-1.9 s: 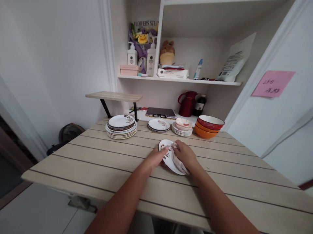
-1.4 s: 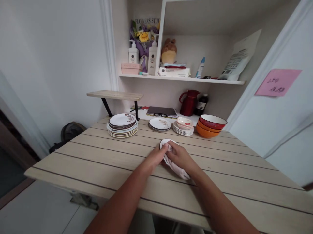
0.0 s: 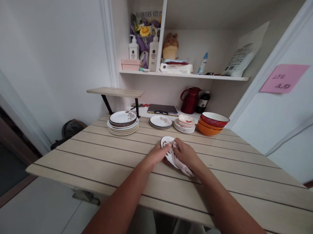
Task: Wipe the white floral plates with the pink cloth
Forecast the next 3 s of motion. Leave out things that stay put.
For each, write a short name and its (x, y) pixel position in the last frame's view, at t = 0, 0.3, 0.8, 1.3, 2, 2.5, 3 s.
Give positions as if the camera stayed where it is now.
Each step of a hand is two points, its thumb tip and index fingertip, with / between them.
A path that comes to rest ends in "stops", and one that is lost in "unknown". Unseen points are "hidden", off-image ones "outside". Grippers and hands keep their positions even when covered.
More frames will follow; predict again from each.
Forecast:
pink cloth: (180, 164) (178, 168) (180, 166) (179, 168) (178, 162) (182, 163) (173, 151)
left hand: (173, 145)/(174, 146) (172, 146)/(172, 145) (174, 148)/(175, 148) (174, 148)/(175, 149) (168, 143)/(169, 145) (167, 142)/(168, 145) unknown
right hand: (176, 148)/(174, 147) (172, 152)/(169, 150) (175, 148)/(173, 145) (172, 152)/(166, 149) (171, 146)/(169, 144) (181, 165)/(172, 147) (176, 149)/(170, 138)

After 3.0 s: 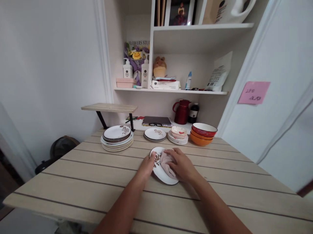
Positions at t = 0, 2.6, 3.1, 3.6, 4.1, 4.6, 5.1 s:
pink cloth: (168, 165) (183, 156) (182, 156) (182, 156) (183, 161) (179, 164) (177, 163)
right hand: (171, 163)/(165, 152) (175, 156)/(170, 152) (175, 157)/(170, 153) (174, 157)/(169, 152) (173, 154)/(169, 156) (171, 157)/(168, 156) (172, 157)/(168, 156)

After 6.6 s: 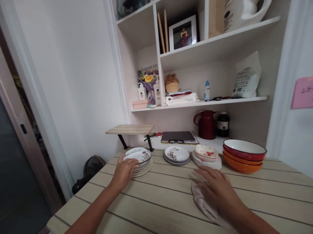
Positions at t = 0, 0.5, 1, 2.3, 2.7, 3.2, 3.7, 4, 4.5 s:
pink cloth: (205, 205) (205, 205) hidden (198, 177) (198, 180) (196, 188) (188, 183) (190, 184) (190, 178)
large white floral plate with brown rim: (137, 156) (138, 167) (182, 181) (209, 187) (204, 188) (202, 198) (202, 192) (203, 184) (202, 185)
left hand: (138, 165)/(141, 164) (143, 179)/(146, 178) (192, 218)/(197, 212) (189, 180)/(185, 173) (187, 185)/(191, 173) (189, 183)/(182, 165) (185, 172)/(181, 171) (186, 174)/(182, 172) (185, 170)/(180, 163)
right hand: (198, 182)/(193, 172) (152, 163)/(147, 166) (190, 179)/(182, 180) (217, 181)/(214, 180) (216, 177)/(208, 181) (207, 188)/(201, 182) (208, 182)/(205, 183) (212, 180)/(205, 178) (209, 186)/(201, 177)

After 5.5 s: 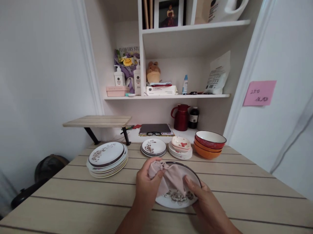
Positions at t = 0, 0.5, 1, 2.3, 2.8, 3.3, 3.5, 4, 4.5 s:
pink cloth: (170, 179) (169, 179) (166, 179) (169, 179) (175, 186) (168, 175) (170, 174) (164, 176) (170, 183)
large white floral plate with brown rim: (176, 185) (183, 176) (177, 172) (180, 176) (185, 181) (184, 178) (184, 178) (177, 179) (175, 190)
left hand: (164, 170)/(161, 162) (165, 167)/(158, 161) (163, 168)/(157, 163) (163, 167)/(157, 161) (162, 189)/(177, 176) (163, 166)/(158, 159) (165, 166)/(159, 159) (161, 168)/(158, 158) (166, 177)/(165, 168)
right hand: (184, 177)/(177, 170) (193, 172)/(183, 169) (188, 171)/(179, 168) (192, 171)/(189, 163) (185, 185)/(185, 187) (195, 170)/(188, 162) (196, 169)/(187, 163) (186, 177)/(179, 166) (183, 182)/(177, 178)

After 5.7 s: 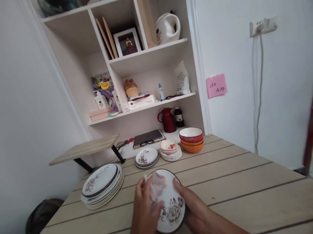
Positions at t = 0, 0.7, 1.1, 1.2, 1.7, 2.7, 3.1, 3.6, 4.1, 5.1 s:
pink cloth: (157, 186) (175, 195) (156, 184) (157, 188) (160, 185) (164, 193) (165, 194) (170, 192) (171, 195) (156, 189)
large white floral plate with brown rim: (165, 200) (163, 196) (165, 198) (165, 194) (162, 199) (167, 192) (166, 193) (165, 192) (165, 194) (162, 204)
left hand: (158, 202)/(152, 180) (172, 213)/(178, 198) (156, 192)/(159, 187) (155, 194)/(159, 190) (157, 193)/(161, 186) (162, 199)/(147, 178) (163, 200)/(154, 183) (165, 214)/(173, 203) (169, 222)/(174, 193) (156, 199)/(161, 186)

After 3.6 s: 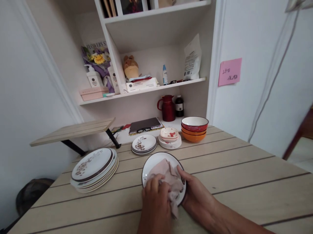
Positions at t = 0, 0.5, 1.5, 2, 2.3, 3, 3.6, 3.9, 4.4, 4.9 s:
pink cloth: (168, 180) (170, 183) (154, 176) (164, 182) (157, 177) (167, 185) (162, 183) (174, 190) (173, 188) (170, 183)
large white floral plate with brown rim: (164, 180) (164, 181) (160, 192) (160, 192) (163, 186) (162, 186) (163, 189) (161, 187) (165, 187) (164, 184)
left hand: (162, 201)/(171, 191) (166, 209)/(174, 181) (153, 186)/(159, 174) (162, 192)/(167, 175) (159, 191)/(162, 176) (164, 197)/(169, 183) (161, 191)/(162, 179) (178, 201)/(178, 182) (140, 172)/(129, 165) (149, 175)/(159, 168)
right hand: (176, 168)/(165, 171) (176, 167)/(166, 170) (172, 170)/(159, 174) (171, 170)/(159, 176) (174, 168)/(162, 173) (175, 168)/(162, 175) (175, 168)/(161, 172) (175, 168)/(162, 176) (176, 165)/(162, 171) (178, 160)/(179, 146)

